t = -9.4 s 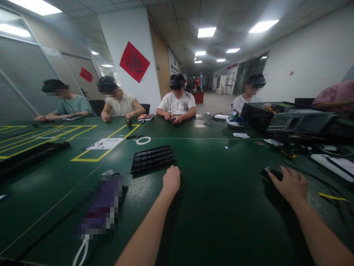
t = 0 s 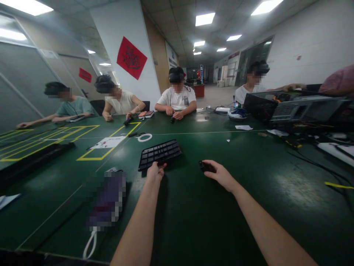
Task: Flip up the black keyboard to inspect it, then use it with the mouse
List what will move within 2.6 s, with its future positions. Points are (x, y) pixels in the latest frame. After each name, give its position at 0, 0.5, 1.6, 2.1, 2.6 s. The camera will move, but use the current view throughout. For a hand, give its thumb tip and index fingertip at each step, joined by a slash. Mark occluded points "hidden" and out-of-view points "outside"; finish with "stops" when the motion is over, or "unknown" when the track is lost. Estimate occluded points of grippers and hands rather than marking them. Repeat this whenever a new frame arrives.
black keyboard: (160, 154) (159, 159) (159, 155) (166, 157) hidden
black computer mouse: (207, 167) (249, 151) (289, 166) (291, 167) (231, 165)
left hand: (158, 162)/(159, 162) (172, 164)/(172, 163) (153, 161)/(146, 162) (153, 167)/(151, 163) unknown
right hand: (206, 173)/(202, 163) (245, 150)/(249, 144) (281, 165)/(295, 163) (285, 166)/(295, 167) (232, 164)/(229, 160)

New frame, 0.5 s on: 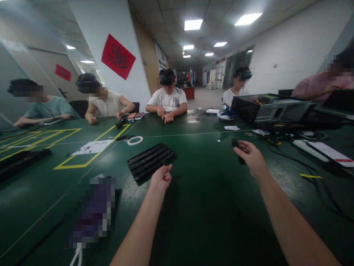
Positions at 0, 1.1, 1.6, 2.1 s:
black keyboard: (151, 163) (152, 159) (159, 161) hidden
black computer mouse: (238, 150) (272, 163) (273, 163) (222, 164)
left hand: (165, 167)/(165, 166) (145, 166)/(137, 167) (145, 172)/(143, 167) unknown
right hand: (234, 149)/(238, 144) (266, 162)/(277, 159) (269, 162)/(277, 162) (223, 163)/(220, 160)

